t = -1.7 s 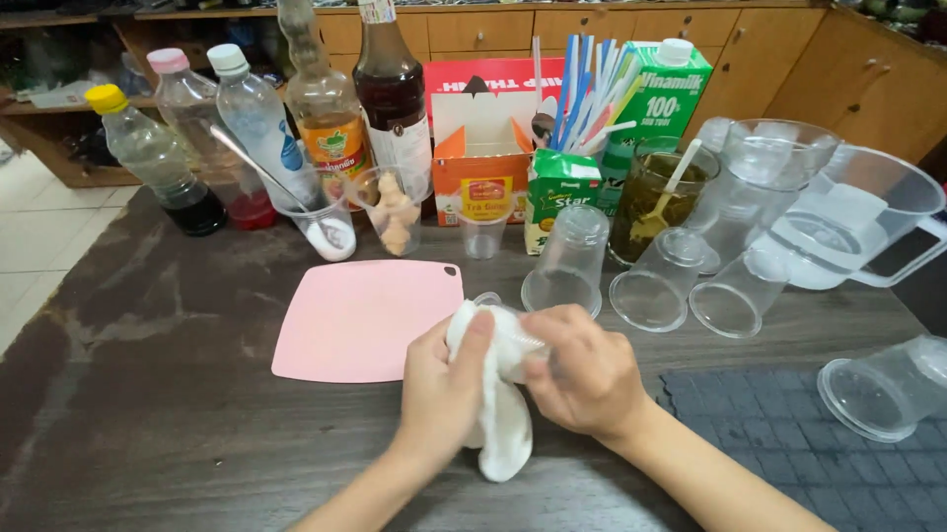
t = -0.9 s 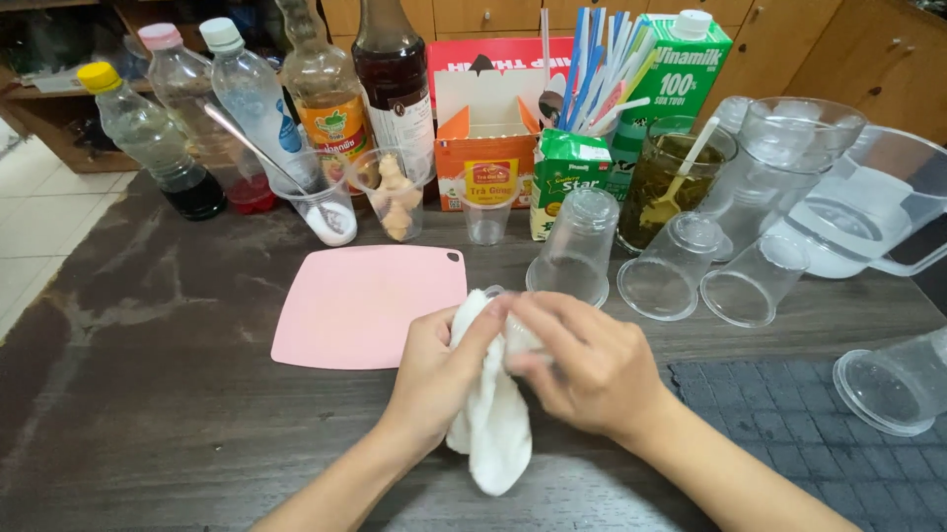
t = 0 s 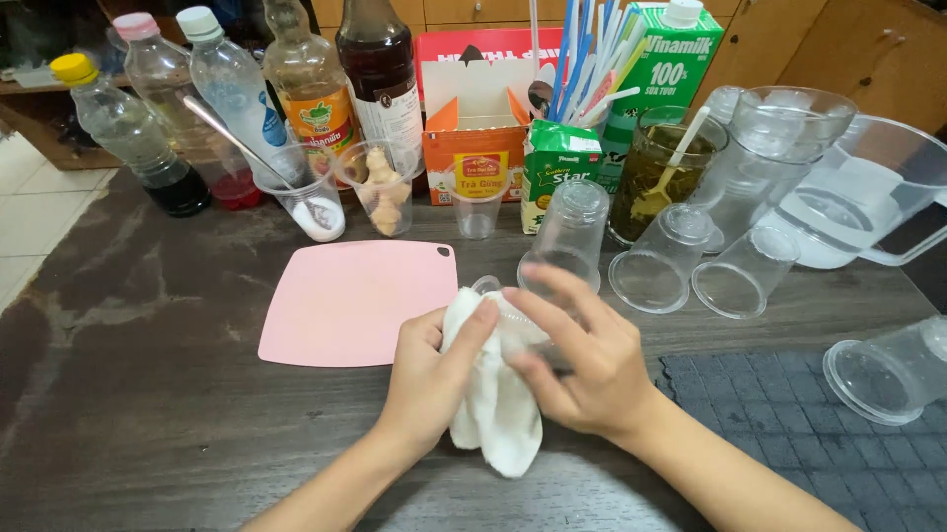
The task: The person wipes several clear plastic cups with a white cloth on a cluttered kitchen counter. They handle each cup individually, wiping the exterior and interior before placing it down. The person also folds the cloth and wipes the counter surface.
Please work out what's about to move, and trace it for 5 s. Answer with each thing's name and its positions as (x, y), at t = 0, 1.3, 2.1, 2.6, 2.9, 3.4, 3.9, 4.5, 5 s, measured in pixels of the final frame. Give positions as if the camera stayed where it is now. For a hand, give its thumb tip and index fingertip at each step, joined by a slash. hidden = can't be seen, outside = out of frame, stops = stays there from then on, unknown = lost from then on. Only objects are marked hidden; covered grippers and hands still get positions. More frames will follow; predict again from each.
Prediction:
white cloth: (493, 387) (541, 380) (561, 418) (566, 389) (542, 416) (550, 377) (565, 417) (531, 410) (466, 358)
clear plastic cup: (515, 325) (549, 337) (562, 346) (557, 346) (557, 363) (551, 333) (558, 353) (549, 348) (540, 340)
left hand: (492, 306)/(467, 356) (515, 412)/(567, 336) (593, 457)/(587, 412) (563, 431)/(603, 325) (556, 441)/(586, 370) (533, 434)/(595, 317) (621, 445)/(619, 376) (551, 415)/(573, 356) (523, 382)/(486, 379)
right hand: (516, 351)/(512, 294) (608, 242)/(512, 284) (672, 290)/(556, 315) (575, 263)/(525, 298) (648, 322)/(561, 296) (565, 260)/(539, 281) (608, 285)/(559, 313) (611, 293)/(567, 315) (610, 246)/(511, 247)

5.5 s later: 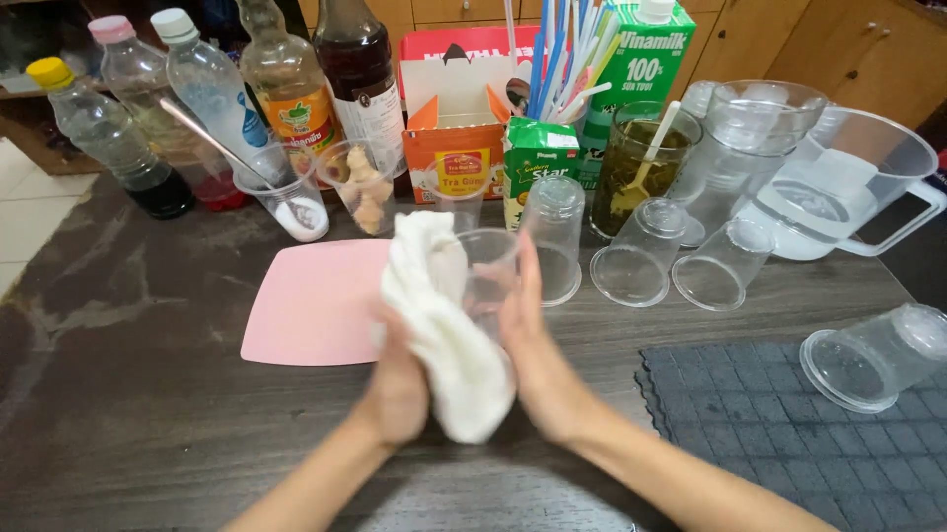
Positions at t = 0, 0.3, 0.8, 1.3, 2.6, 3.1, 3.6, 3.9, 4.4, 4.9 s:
white cloth: (444, 328) (405, 304) (439, 326) (423, 358) (445, 351) (431, 345) (425, 363) (438, 346) (451, 371) (460, 373)
clear plastic cup: (485, 281) (456, 296) (487, 343) (478, 400) (514, 295) (506, 298) (487, 356) (512, 317) (520, 303) (517, 316)
left hand: (397, 317)/(468, 283) (470, 311)/(453, 267) (526, 409)/(469, 265) (455, 442)/(490, 365) (482, 365)/(483, 346) (460, 286)/(451, 332) (462, 304)/(502, 277) (449, 303)/(472, 278) (394, 308)/(480, 252) (478, 321)/(481, 290)
right hand: (517, 301)/(526, 234) (486, 391)/(476, 286) (503, 304)/(487, 341) (484, 325)/(523, 379) (548, 249)/(554, 307) (551, 252)/(555, 317) (490, 306)/(516, 347) (526, 273)/(550, 322) (556, 264)/(582, 329) (545, 292)/(574, 349)

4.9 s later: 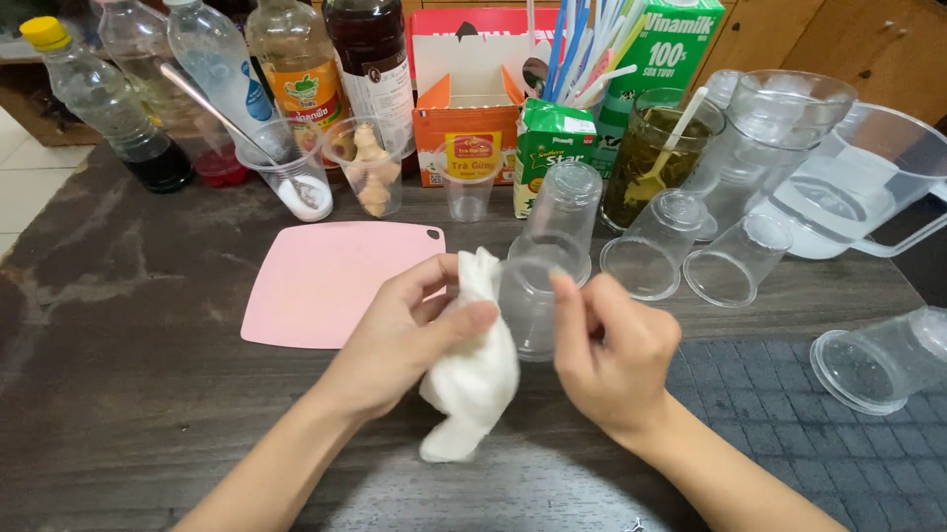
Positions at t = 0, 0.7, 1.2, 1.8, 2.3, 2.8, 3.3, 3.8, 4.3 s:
white cloth: (471, 362) (525, 341) (498, 332) (511, 378) (518, 342) (507, 409) (504, 339) (446, 334) (450, 343)
clear plastic cup: (533, 306) (534, 303) (539, 288) (571, 305) (558, 310) (588, 288) (549, 349) (701, 278) (759, 241)
left hand: (493, 309)/(494, 278) (503, 331)/(508, 344) (472, 319)/(484, 332) (531, 335)/(507, 315) (504, 350)/(509, 334) (533, 340)/(531, 327) (515, 328)/(527, 303) (428, 250)/(447, 242) (436, 260)/(454, 259)
right hand: (564, 283)/(591, 342) (524, 265)/(518, 289) (620, 244)/(544, 237) (593, 280)/(576, 243) (555, 266)/(569, 241) (632, 225)/(604, 195) (576, 231)/(492, 262) (704, 216)/(686, 194) (742, 210)/(791, 194)

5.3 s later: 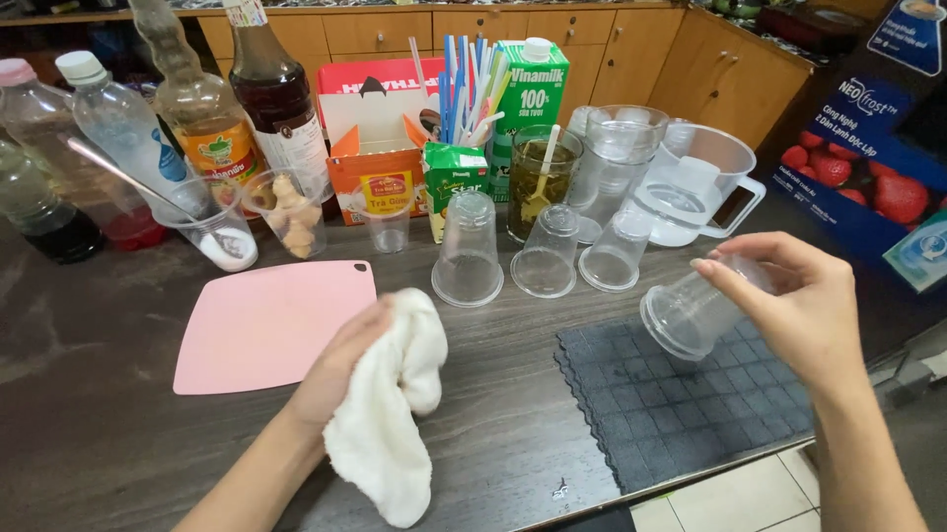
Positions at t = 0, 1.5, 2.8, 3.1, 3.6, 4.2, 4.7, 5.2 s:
white cloth: (388, 399) (385, 321) (396, 346) (423, 337) (442, 321) (466, 385) (485, 354) (441, 375)
clear ribbed plastic cup: (710, 303) (470, 292) (468, 306) (464, 302) (452, 313) (466, 314) (472, 326) (463, 316)
clear plastic cup: (701, 309) (669, 374) stops
left hand: (389, 311)/(415, 311) (401, 306)/(381, 256) (390, 318)/(367, 266) (438, 322)/(411, 305) (416, 347)/(473, 304) (502, 408)/(510, 318) (446, 389)/(503, 315) (474, 375)/(503, 302)
right hand: (698, 267)/(713, 258) (518, 201)/(471, 252) (494, 272)/(462, 278) (478, 251)/(447, 270) (473, 274)/(450, 269) (488, 255)/(488, 274) (486, 259)/(473, 281) (527, 272)/(473, 264)

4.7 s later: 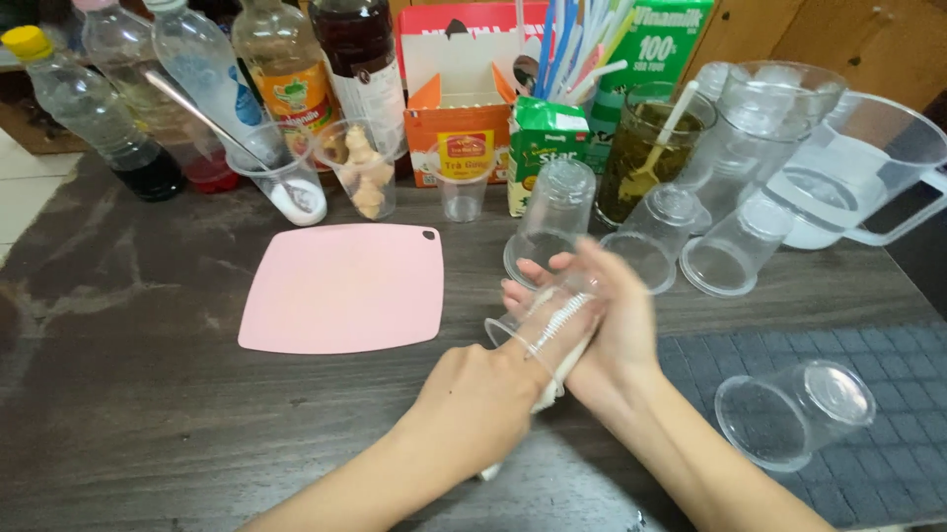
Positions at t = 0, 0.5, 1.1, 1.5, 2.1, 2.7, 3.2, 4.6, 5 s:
white cloth: (559, 355) (514, 384) (538, 391) (533, 385) (486, 378) (456, 350) (494, 300) (437, 374) (428, 301)
clear ribbed plastic cup: (550, 322) (553, 320) (553, 318) (558, 329) (533, 330) (572, 223) (521, 325) (481, 327) (497, 301)
left hand: (509, 385)/(588, 313) (560, 398)/(598, 304) (547, 419)/(601, 302) (595, 407)/(600, 313) (515, 359)/(548, 336) (484, 294)/(513, 288) (513, 404)/(542, 279) (488, 397)/(500, 273) (460, 343)/(432, 178)
right hand: (578, 244)/(558, 268) (639, 271)/(568, 252) (583, 259)/(575, 278) (609, 268)/(567, 274) (555, 265)/(550, 288) (565, 289)/(576, 203) (536, 250)/(477, 281) (466, 373)/(499, 262) (573, 245)/(515, 335)

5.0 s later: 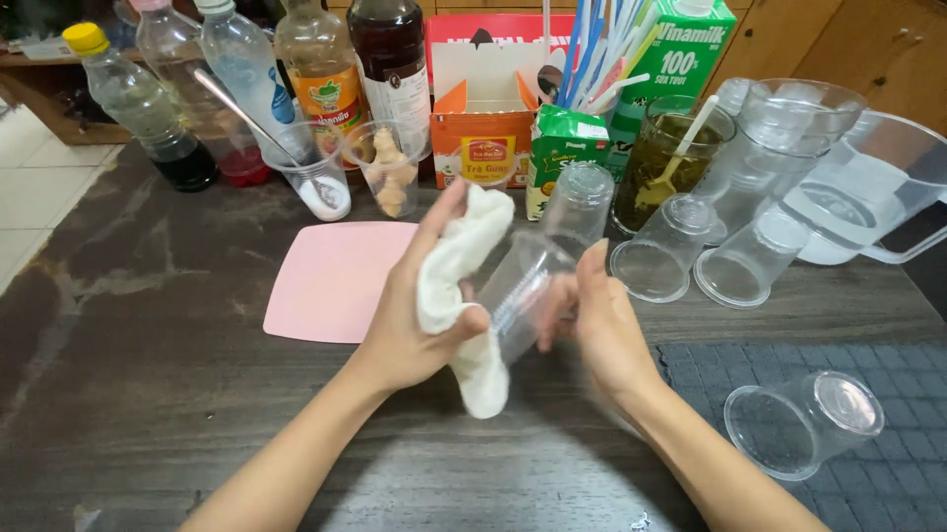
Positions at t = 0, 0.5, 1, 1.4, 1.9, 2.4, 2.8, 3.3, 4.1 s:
white cloth: (462, 288) (491, 346) (486, 380) (501, 373) (486, 369) (475, 375) (450, 391) (458, 382) (473, 313)
clear ribbed plastic cup: (521, 296) (549, 367) (557, 369) (564, 352) (560, 351) (539, 378) (522, 390) (536, 377) (540, 263)
left hand: (494, 325)/(468, 175) (536, 350)/(533, 266) (523, 328)/(523, 313) (523, 302)/(536, 323) (512, 292)/(522, 315) (511, 313)/(513, 330) (511, 325)/(501, 344) (507, 314)/(513, 318) (474, 263)/(496, 224)
right hand: (597, 244)/(536, 329) (523, 292)/(528, 346) (518, 285)/(535, 339) (541, 261)/(554, 334) (557, 261)/(564, 325) (529, 274)/(513, 319) (508, 291)/(505, 337) (526, 274)/(522, 309) (527, 295)/(564, 234)

